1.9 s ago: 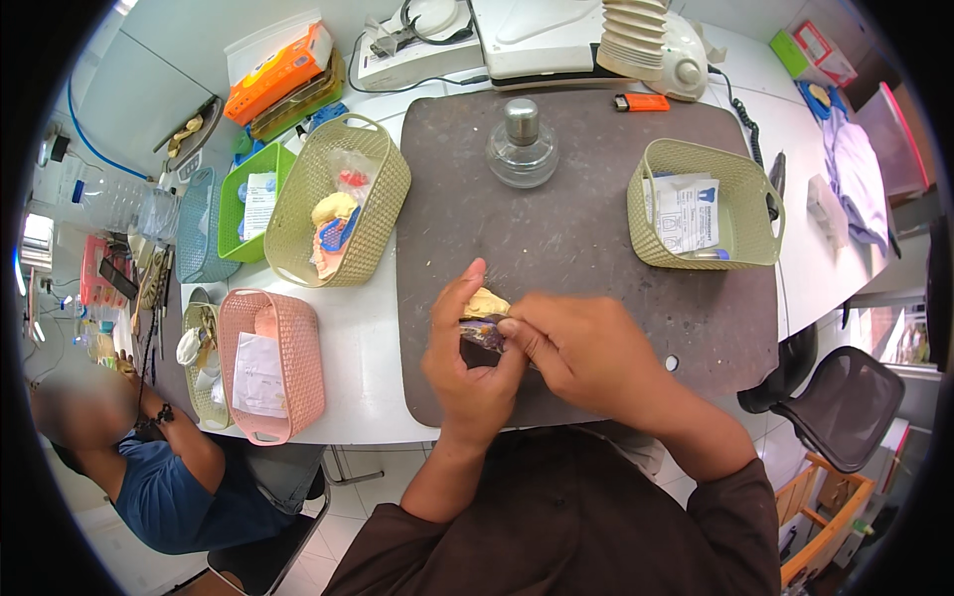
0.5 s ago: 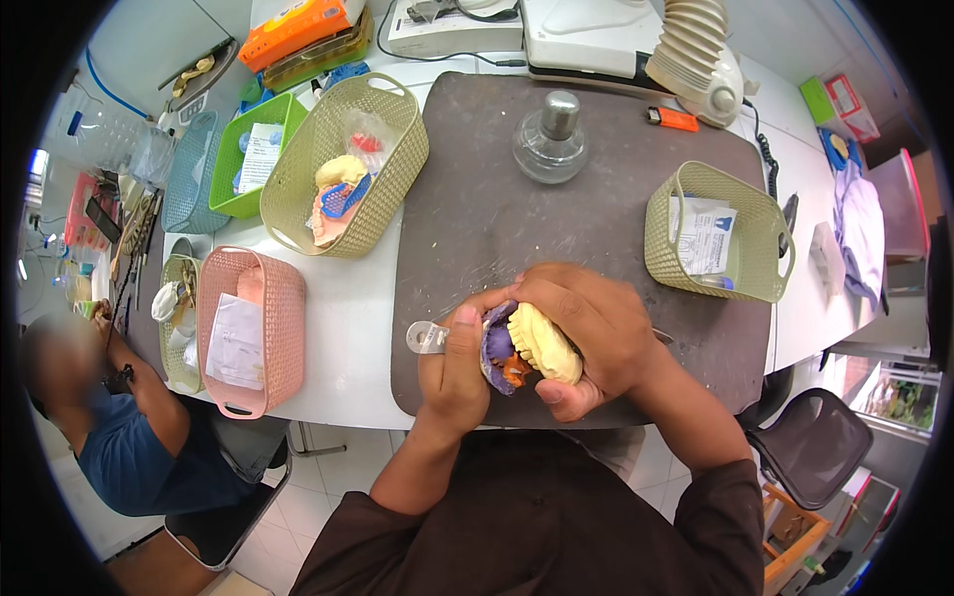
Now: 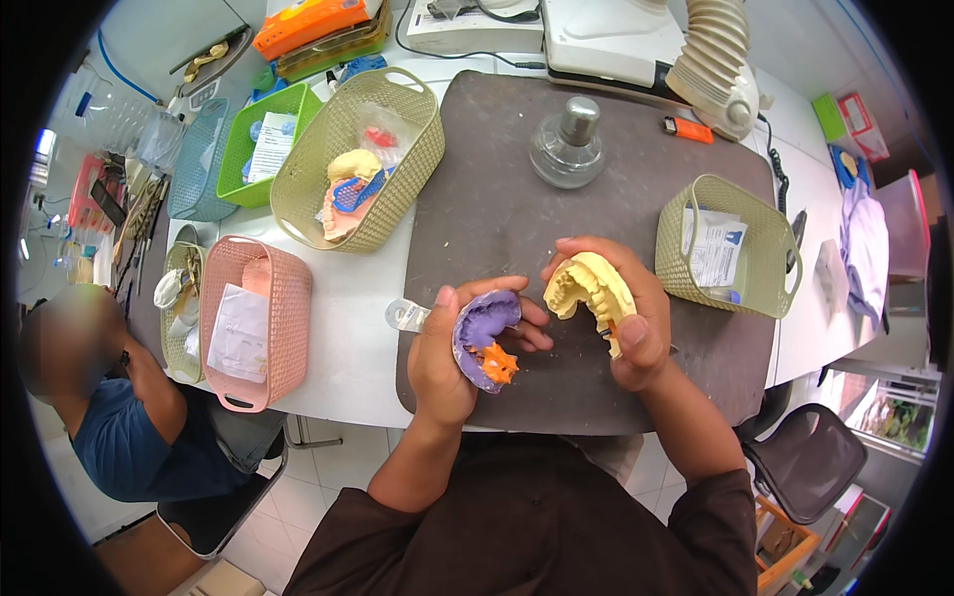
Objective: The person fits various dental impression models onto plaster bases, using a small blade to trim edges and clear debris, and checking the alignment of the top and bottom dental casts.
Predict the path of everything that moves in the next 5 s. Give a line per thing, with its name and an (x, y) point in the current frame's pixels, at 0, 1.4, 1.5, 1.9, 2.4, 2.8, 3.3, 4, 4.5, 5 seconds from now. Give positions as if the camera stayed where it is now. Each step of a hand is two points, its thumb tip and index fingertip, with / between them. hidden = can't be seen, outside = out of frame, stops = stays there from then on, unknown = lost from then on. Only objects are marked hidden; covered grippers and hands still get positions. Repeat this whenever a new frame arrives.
yellow plaster dental cast: (593, 292) (605, 297) (606, 299) (602, 300) (608, 300) (624, 287) (620, 282) (598, 291) (599, 302) (578, 291)
purple and orange impression tray: (486, 338) (463, 287) (466, 286) (474, 284) (481, 290) (468, 319) (470, 318) (450, 332) (466, 288) (448, 289)
left hand: (435, 287)/(520, 280) (427, 280)/(406, 249) (424, 279)/(410, 250) (428, 281)/(438, 255) (419, 279)/(436, 257) (411, 284)/(442, 269) (407, 280)/(444, 273) (398, 278)/(445, 290) (432, 288)/(407, 241) (342, 420)/(332, 390)
right hand: (630, 321)/(565, 243) (659, 241)/(541, 268) (656, 241)/(538, 271) (636, 240)/(546, 283) (647, 236)/(553, 275) (683, 234)/(578, 253) (697, 237)/(579, 253) (695, 249)/(550, 257) (653, 235)/(538, 281) (639, 253)/(535, 248)

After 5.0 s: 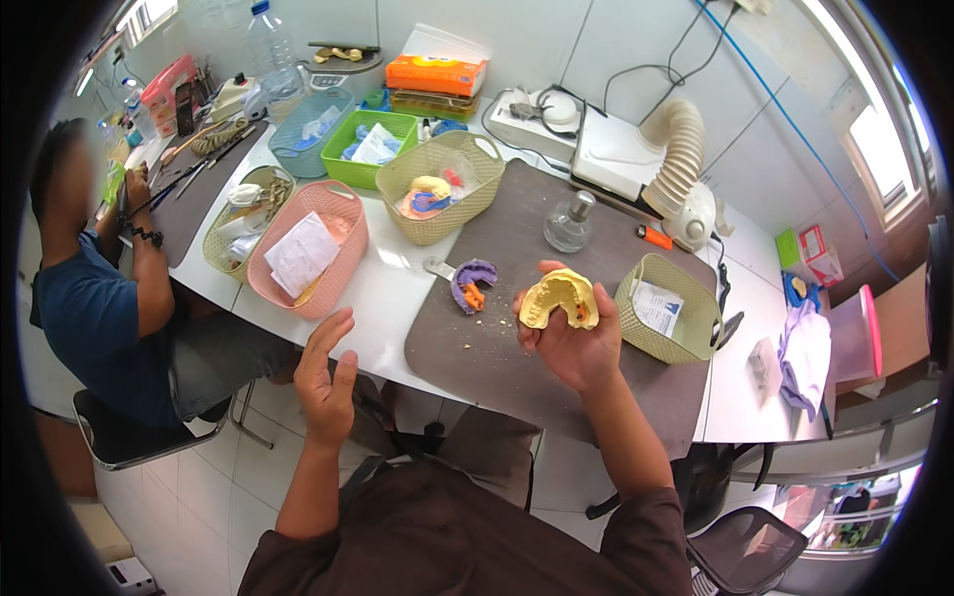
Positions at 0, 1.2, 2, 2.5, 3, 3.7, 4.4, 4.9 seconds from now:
yellow plaster dental cast: (559, 297) (275, 191) (264, 214) (270, 216) (271, 222) (275, 234) (274, 198) (271, 197)
purple and orange impression tray: (473, 285) (473, 285) (473, 285) (473, 285) (473, 285) (503, 288) (344, 187) (313, 209)
left hand: (351, 353)/(353, 327) (254, 397)/(277, 385) (258, 256)/(245, 234) (266, 259)/(251, 238) (248, 269)/(252, 234) (238, 257)/(277, 227) (254, 222)/(275, 179) (269, 229)/(263, 189)
right hand: (601, 279)/(540, 263) (265, 249)/(286, 159) (256, 270)/(257, 188) (257, 269)/(267, 184) (260, 278)/(272, 195) (487, 305)/(500, 264) (359, 156)/(377, 153) (324, 175)/(344, 172)

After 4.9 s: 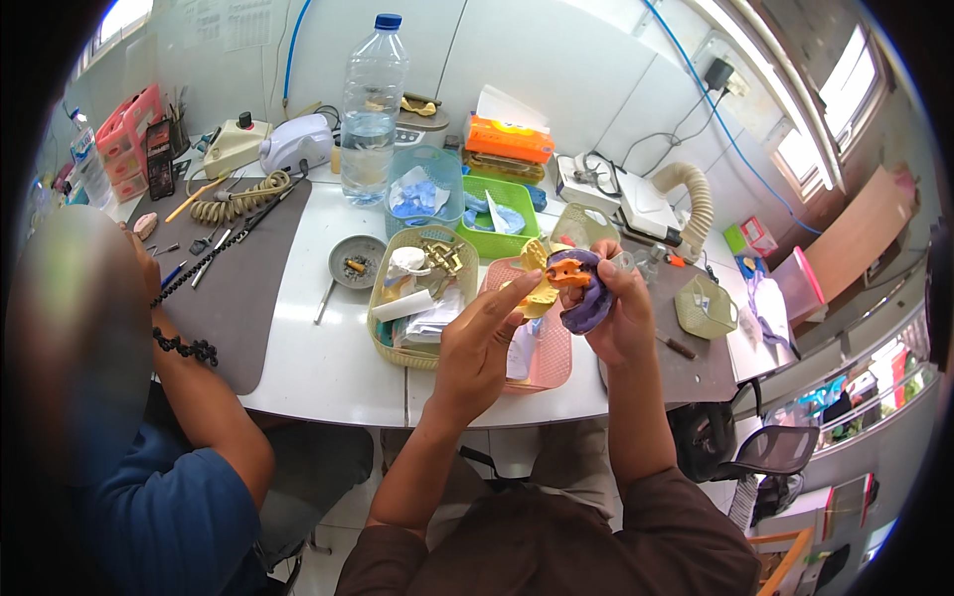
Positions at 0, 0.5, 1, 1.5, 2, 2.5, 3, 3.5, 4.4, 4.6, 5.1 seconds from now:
yellow plaster dental cast: (537, 279) (528, 284) (532, 293) (531, 301) (528, 309) (524, 303) (535, 299) (539, 298) (542, 299) (543, 299) (535, 301)
purple and orange impression tray: (580, 288) (574, 292) (584, 297) (589, 313) (594, 329) (589, 318) (594, 314) (598, 312) (599, 306) (606, 300) (617, 300)
left hand: (518, 314)/(534, 271) (517, 316)/(515, 271) (512, 326)/(489, 302) (503, 335)/(483, 309) (486, 342)/(477, 311) (486, 337)/(473, 308) (501, 328)/(494, 301) (500, 327)/(493, 301) (506, 325)/(496, 302) (506, 327)/(498, 298) (512, 332)/(500, 275)
right hand: (609, 258)/(600, 253) (601, 263)/(595, 257) (609, 273)/(603, 266) (622, 286)/(610, 276) (628, 299)/(609, 287) (621, 289)/(601, 281) (626, 287)/(600, 258) (626, 284)/(601, 264) (633, 287)/(610, 266) (638, 287)/(619, 264) (651, 287)/(633, 275)

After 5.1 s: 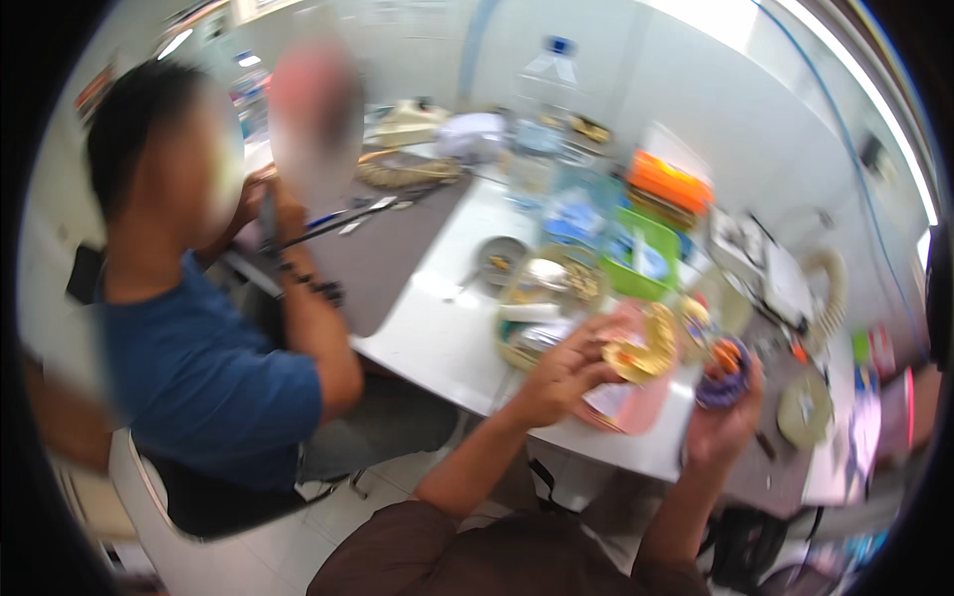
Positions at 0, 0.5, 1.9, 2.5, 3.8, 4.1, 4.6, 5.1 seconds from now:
yellow plaster dental cast: (645, 349) (657, 358) (704, 425) (693, 409) (695, 407) (689, 408) stops
purple and orange impression tray: (723, 372) (733, 409) (722, 428) stops
left hand: (614, 371)/(623, 314) (630, 395)/(625, 344) (679, 456)/(680, 423) (673, 440)/(664, 408) (675, 447)/(667, 416) (670, 447)/(660, 417) (674, 453)/(669, 424) (658, 438)/(647, 435)
right hand: (759, 370)/(747, 353) (757, 405)/(749, 393) (745, 449)/(750, 439) (762, 462)/(759, 455) (802, 516)/(829, 518) (806, 522)/(813, 516) (753, 473)/(757, 462) (827, 439)/(832, 431)

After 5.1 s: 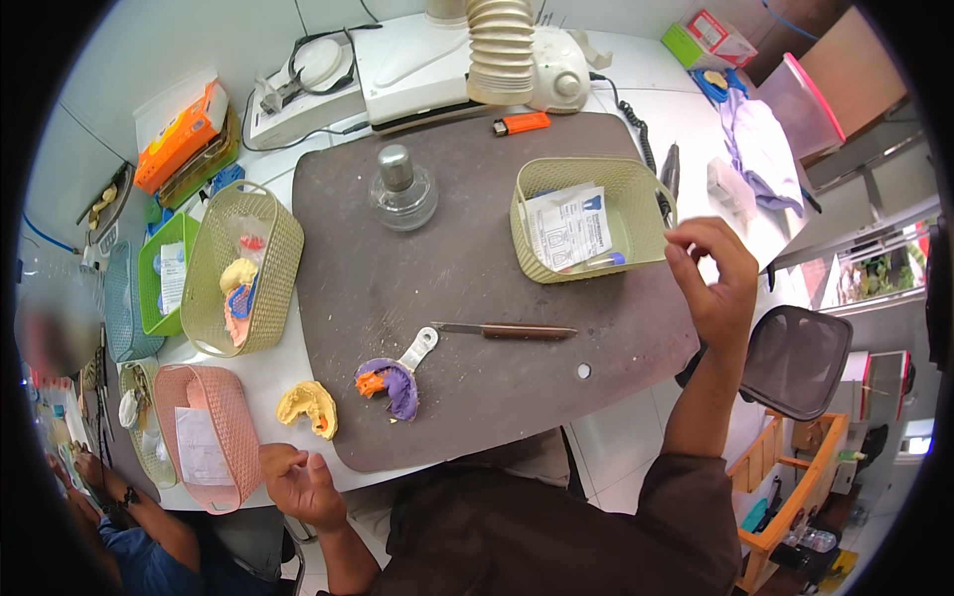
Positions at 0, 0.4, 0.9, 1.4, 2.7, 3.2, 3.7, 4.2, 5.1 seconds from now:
yellow plaster dental cast: (310, 405) (310, 405) (310, 405) (315, 411) (353, 392) (353, 392) (353, 392) (364, 407) (342, 397)
purple and orange impression tray: (389, 386) (389, 386) (389, 386) (392, 382) (407, 322) (407, 322) (407, 322) (412, 308) (426, 320)
blue impression tray with cream plaster: (238, 286) (238, 286) (238, 286) (238, 286) (246, 288) (167, 251) (493, 394) stops
left hand: (314, 453)/(301, 457) (303, 459)/(299, 464) (348, 444)/(281, 414) (354, 434)/(290, 390) (384, 424)/(344, 388) (352, 430)/(314, 398) (391, 441)/(350, 398) (407, 448)/(355, 386) (386, 433)/(335, 379)
right hand: (668, 254)/(669, 236) (580, 227)/(572, 207) (607, 248)/(604, 181) (407, 404)/(364, 345) (272, 306)/(249, 262) (184, 292)/(184, 200) (494, 410)/(488, 363) (429, 340)/(412, 270) (439, 337)/(425, 286)

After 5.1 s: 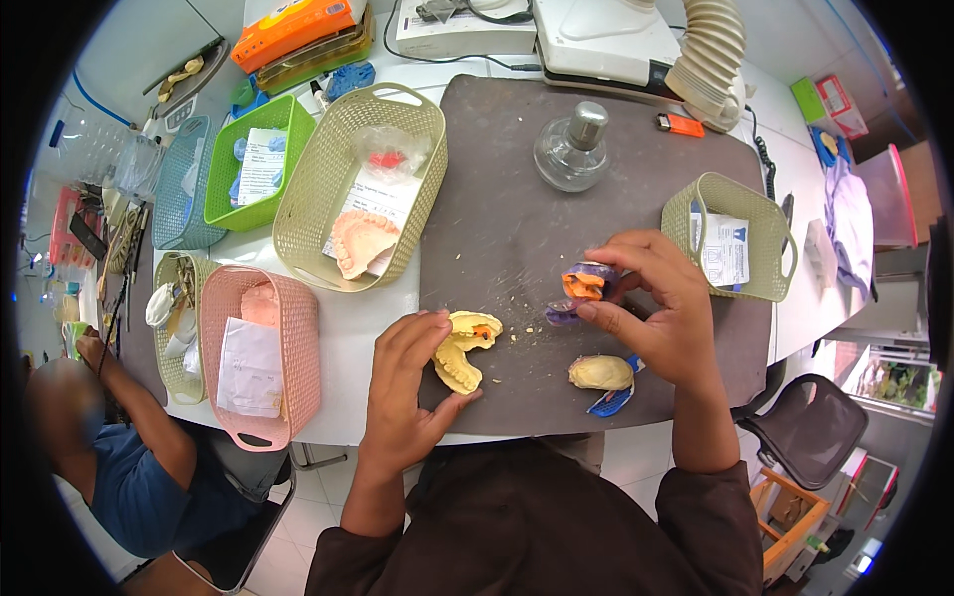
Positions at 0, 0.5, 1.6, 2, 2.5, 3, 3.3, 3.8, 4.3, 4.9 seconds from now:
yellow plaster dental cast: (462, 347) (461, 347) (388, 281) (365, 227) (313, 214) (354, 270) (421, 311) (449, 313) (446, 316) (450, 337)
purple and orange impression tray: (583, 289) (576, 307) (559, 275) stops
left hand: (478, 392)/(449, 324) (484, 396)/(441, 323) (404, 307)/(359, 258) (377, 260)/(333, 209) (324, 243)/(289, 204) (361, 307)/(328, 266) (435, 347)/(379, 298) (440, 353)/(409, 305) (482, 357)/(425, 287) (481, 375)/(436, 307)
right hand: (586, 309)/(592, 254) (586, 322)/(582, 267) (733, 422)/(739, 414) (581, 470)/(576, 472) (580, 489)/(573, 492) (580, 495)/(577, 498) (602, 481)/(593, 485) (701, 394)/(695, 392) (605, 337)/(619, 282) (607, 331)/(596, 280)

